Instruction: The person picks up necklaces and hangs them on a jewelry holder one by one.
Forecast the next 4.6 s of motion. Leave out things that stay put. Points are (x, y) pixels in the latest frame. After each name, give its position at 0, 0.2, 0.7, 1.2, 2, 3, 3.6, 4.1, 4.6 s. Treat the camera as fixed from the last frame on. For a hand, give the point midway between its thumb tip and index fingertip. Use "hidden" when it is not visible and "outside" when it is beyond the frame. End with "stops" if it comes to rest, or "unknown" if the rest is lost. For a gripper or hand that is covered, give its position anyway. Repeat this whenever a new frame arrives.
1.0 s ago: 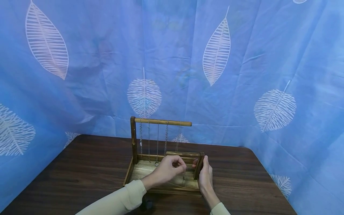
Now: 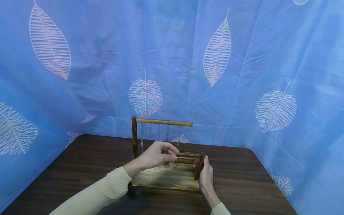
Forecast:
thin chain necklace with small pendant: (173, 162) (165, 160) (157, 150) (159, 146) (168, 140) (190, 140) (190, 137) (187, 137) (187, 137)
left hand: (181, 156) (174, 153) (165, 138) (164, 131) (175, 127) (198, 129) (201, 121) (200, 120) (199, 123)

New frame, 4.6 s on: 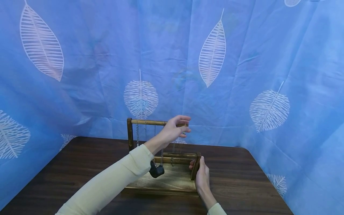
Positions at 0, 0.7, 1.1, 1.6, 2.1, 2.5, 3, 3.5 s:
thin chain necklace with small pendant: (183, 138) (184, 145) (183, 147) (186, 147) (189, 140) (187, 136) (180, 139) (181, 143)
left hand: (195, 123) (192, 137) (193, 140) (195, 134) (197, 120) (194, 117) (189, 122) (191, 130)

